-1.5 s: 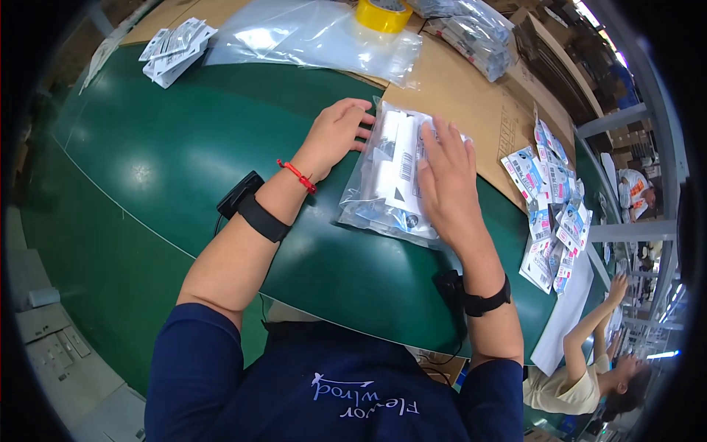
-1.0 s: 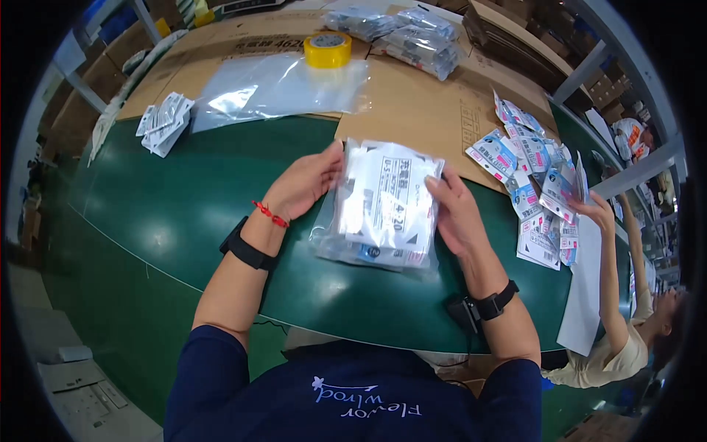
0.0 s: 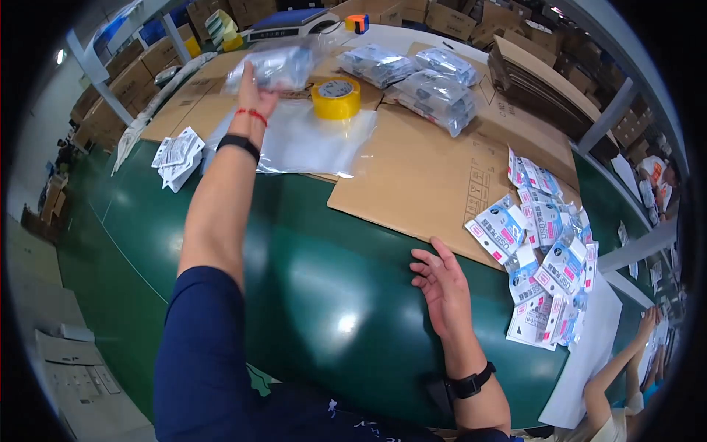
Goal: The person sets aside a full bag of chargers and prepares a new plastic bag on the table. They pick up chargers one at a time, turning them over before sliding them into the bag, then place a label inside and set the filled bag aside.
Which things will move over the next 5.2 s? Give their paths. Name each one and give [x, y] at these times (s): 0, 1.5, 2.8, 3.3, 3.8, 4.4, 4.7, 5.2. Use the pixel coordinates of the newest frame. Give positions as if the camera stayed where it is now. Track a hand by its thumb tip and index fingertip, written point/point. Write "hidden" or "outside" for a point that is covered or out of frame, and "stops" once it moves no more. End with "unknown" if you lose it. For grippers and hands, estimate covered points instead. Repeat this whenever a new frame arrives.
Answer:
full clear bag of chargers: [276, 69] [300, 69] stops
clear plastic bag: [304, 138] [297, 131] [333, 287] [354, 281] [362, 286] [293, 282] stops
USB charger packet: [534, 320] [534, 320] [534, 320] [534, 320] [516, 316] [438, 222] [374, 222] [392, 247]
USB charger packet: [497, 228] [497, 228] [497, 228] [497, 228] [497, 228] [497, 228] [503, 223] [466, 179]
left hand: [256, 67]/[266, 69] [294, 85]/[293, 85] [320, 219]/[303, 181] [368, 225]/[334, 152] [386, 309]/[405, 252] [430, 316]/[441, 265] [359, 232]/[378, 223] [371, 251]/[388, 250]
right hand: [437, 258]/[434, 240] [419, 263]/[417, 238] [401, 306]/[404, 271] [431, 306]/[444, 274] [522, 316]/[529, 287] [480, 269]/[467, 257] [488, 249]/[504, 222] [489, 198]/[484, 176]

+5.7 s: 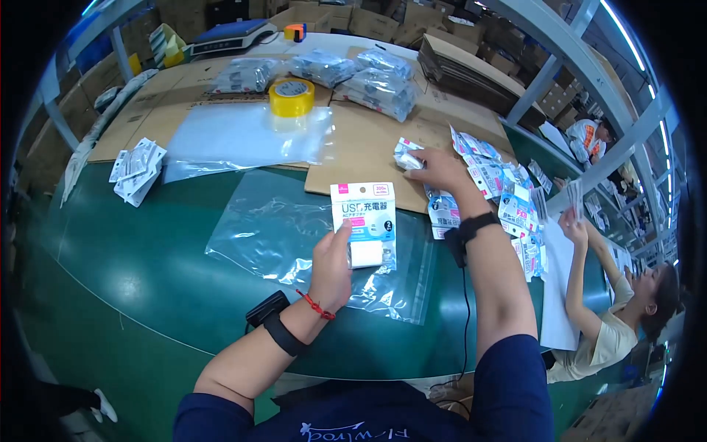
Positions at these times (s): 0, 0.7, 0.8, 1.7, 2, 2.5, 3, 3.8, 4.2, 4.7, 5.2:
clear plastic bag: [309, 241] [309, 241] [309, 241] [309, 241] [309, 241] [309, 241] [309, 241] [318, 236] [325, 244] [340, 260] [330, 274]
USB charger packet: [365, 224] [384, 261] [387, 263] [362, 237] [363, 235] [365, 232] [363, 182] hidden hidden hidden hidden
USB charger packet: [410, 155] [403, 199] [407, 200] [364, 287] [365, 287] [366, 286] hidden hidden hidden hidden hidden
USB charger packet: [442, 210] [442, 210] [453, 204] [434, 202] [414, 163] [430, 175] [365, 244] [471, 241] [438, 298] [419, 319] [380, 291]
left hand: [348, 220]/[362, 220] [387, 240]/[388, 218] [388, 242]/[389, 220] [349, 225]/[347, 192] unknown
right hand: [414, 172]/[414, 149] [425, 227]/[427, 189] [428, 224]/[425, 192] [451, 239]/[448, 211] [445, 189]/[428, 166] [431, 210]/[428, 170] [384, 291]/[380, 250] [487, 234]/[476, 226] [441, 285]/[431, 279] [415, 298]/[404, 290] [394, 293]/[384, 281]

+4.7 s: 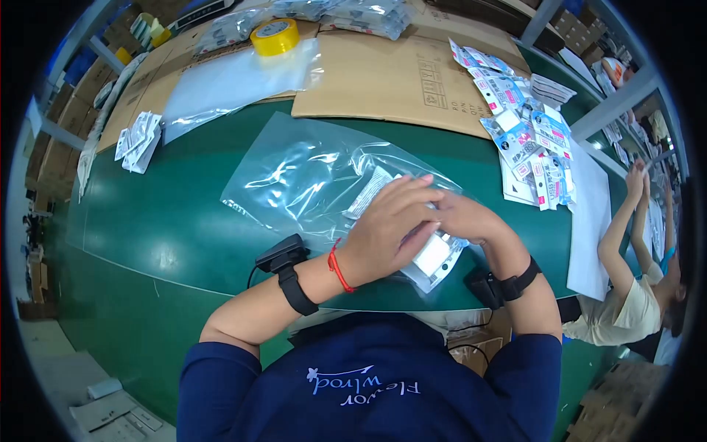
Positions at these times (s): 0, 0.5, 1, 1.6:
clear plastic bag: [337, 186] [309, 201] [326, 191] [325, 214]
USB charger packet: [425, 245] [378, 215] [358, 191] [300, 176]
left hand: [429, 222]/[431, 214] [452, 272]/[457, 259] [450, 313]/[453, 303] [459, 342]/[473, 330]
right hand: [416, 221]/[406, 213] [391, 215]/[382, 203] [358, 177]/[353, 180] [322, 183]/[330, 165]

